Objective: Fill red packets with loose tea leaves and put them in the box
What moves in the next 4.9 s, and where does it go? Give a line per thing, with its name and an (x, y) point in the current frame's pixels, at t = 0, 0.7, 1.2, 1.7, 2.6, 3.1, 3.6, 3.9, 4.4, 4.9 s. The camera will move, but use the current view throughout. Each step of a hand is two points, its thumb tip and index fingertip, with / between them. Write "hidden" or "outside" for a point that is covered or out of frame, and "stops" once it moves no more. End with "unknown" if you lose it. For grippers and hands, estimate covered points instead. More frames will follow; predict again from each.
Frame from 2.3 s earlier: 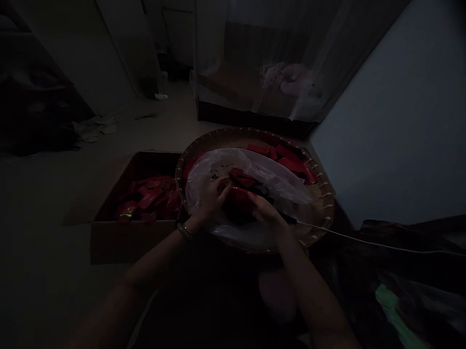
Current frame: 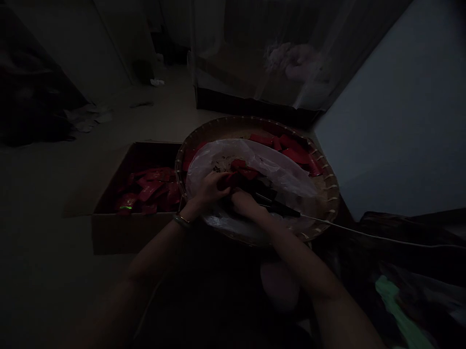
red foil tea packet: (230, 180) (231, 181) (231, 181) (232, 183) (237, 191) (238, 190) (237, 189) (234, 186) stops
left hand: (228, 188)/(231, 174) (230, 189)/(232, 176) (230, 189)/(232, 176) (232, 191)/(234, 177) (235, 200)/(239, 186) (235, 200)/(238, 184) (235, 197)/(238, 182) stops
right hand: (230, 204)/(226, 198) (238, 198)/(232, 193) (251, 183)/(249, 181) (274, 179)/(261, 179) (252, 199)/(247, 186) (250, 197)/(244, 180) (259, 192)/(255, 184) (261, 212)/(253, 214) (244, 218)/(239, 201) (246, 213)/(238, 204)

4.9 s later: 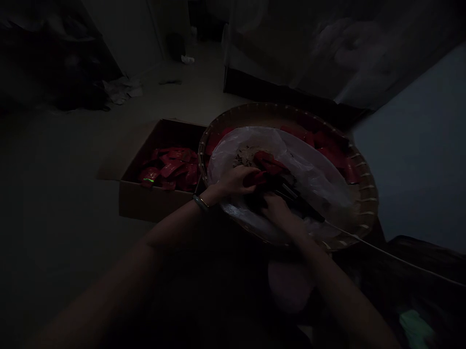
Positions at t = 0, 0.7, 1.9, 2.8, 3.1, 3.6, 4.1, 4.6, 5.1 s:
red foil tea packet: (256, 178) (259, 181) (259, 182) (264, 186) (266, 184) (263, 189) (269, 190) (271, 193) (275, 195)
left hand: (255, 187)/(261, 172) (257, 190)/(263, 175) (257, 192)/(263, 177) (261, 194)/(259, 191) (265, 186)/(264, 186) (263, 205)/(265, 188) (255, 206)/(260, 194) (259, 205)/(266, 197) (268, 201)/(268, 201)
right hand: (263, 207)/(256, 197) (279, 197)/(278, 192) (274, 182)/(273, 181) (278, 183)/(276, 179) (277, 185)/(280, 173) (271, 188)/(271, 189) (291, 182)/(279, 187) (288, 195)/(279, 189) (272, 196)/(268, 189)

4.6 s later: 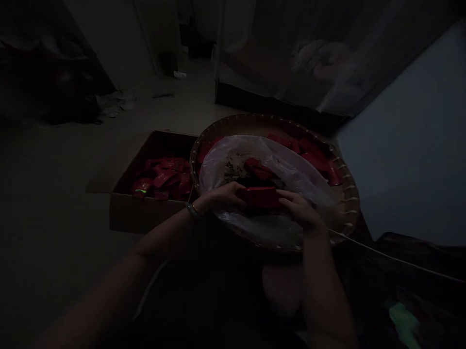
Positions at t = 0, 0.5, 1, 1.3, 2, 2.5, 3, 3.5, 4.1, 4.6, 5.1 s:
left hand: (249, 210)/(256, 202) (257, 205)/(257, 205) (257, 200)/(261, 197) (256, 193)/(257, 193) (258, 209)/(258, 204) (254, 207)/(254, 201) (254, 208)/(255, 203) (254, 213)/(256, 206) (253, 209)/(257, 199) stops
right hand: (275, 198)/(267, 193) (260, 200)/(257, 194) (272, 187)/(273, 183) (267, 188)/(270, 181) (259, 195)/(262, 197) (279, 192)/(278, 189) (277, 204)/(278, 192) (273, 196)/(267, 193) (264, 213)/(259, 206) (275, 203)/(269, 199) (279, 197)/(279, 195)

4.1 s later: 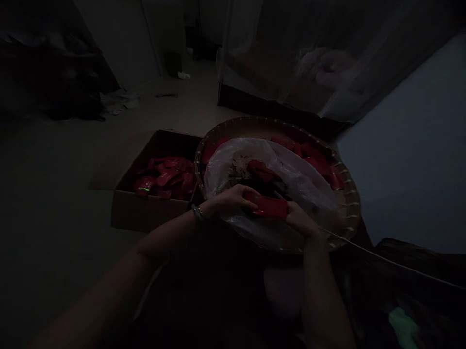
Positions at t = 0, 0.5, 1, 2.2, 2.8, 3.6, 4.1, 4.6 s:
red foil tea packet: (270, 207) (268, 204) (266, 199) (263, 189) (263, 187) (264, 188) (269, 201) (271, 206)
black corded heat sealer: (281, 193) (281, 193) hidden (282, 201) (290, 209) (293, 215) (297, 208) (297, 207)
left hand: (258, 210)/(261, 200) (258, 209)/(262, 199) (257, 207)/(256, 200) (256, 204)/(258, 199) (256, 200)/(257, 196) (256, 200)/(256, 198) (260, 212)/(261, 211) (261, 217)/(260, 217)
right hand: (268, 215)/(263, 207) (279, 205)/(273, 201) (283, 199)/(283, 197) (280, 211)/(278, 198) (283, 208)/(279, 205) (284, 218)/(283, 213) (291, 208)/(291, 204) (292, 204)/(292, 202)

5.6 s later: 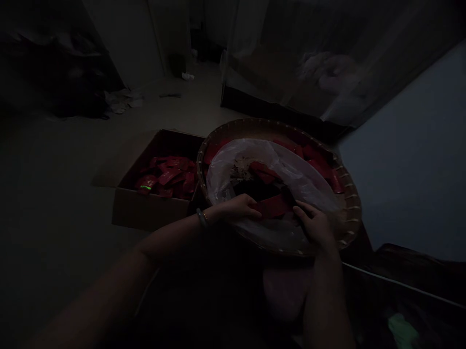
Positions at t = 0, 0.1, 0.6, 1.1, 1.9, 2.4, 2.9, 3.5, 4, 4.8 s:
black corded heat sealer: (298, 208) (297, 209) (297, 209) (302, 208) (298, 207) hidden hidden (307, 222) stops
red foil tea packet: (266, 176) (266, 176) (266, 176) (266, 176) (266, 176) (264, 173) (260, 175) (260, 186) (261, 188) (258, 192)
left hand: (261, 218)/(259, 218) (261, 218)/(259, 218) (260, 219)/(259, 219) (260, 215)/(258, 216) (230, 165)/(235, 162) (252, 193)/(257, 191) (248, 179)/(247, 176) (254, 193)/(251, 187) (256, 190)/(254, 191) (254, 190)/(254, 190)
right hand: (293, 206)/(292, 203) (292, 206)/(292, 203) (292, 206)/(292, 203) (299, 205)/(298, 201) (291, 209)/(294, 206) (268, 176)/(266, 173) (272, 185)/(262, 178) (274, 188)/(278, 176) stops

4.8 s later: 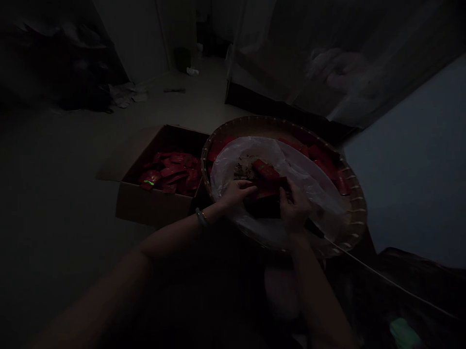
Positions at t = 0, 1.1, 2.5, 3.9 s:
red foil tea packet: (265, 191) (270, 191) (282, 195) (280, 192)
left hand: (259, 189)/(258, 189) (259, 193)/(259, 189) (259, 194)/(256, 191) (254, 198)/(264, 184)
right hand: (283, 189)/(286, 179) (286, 189)/(286, 180) (280, 190)/(280, 191) (284, 186)/(262, 192)

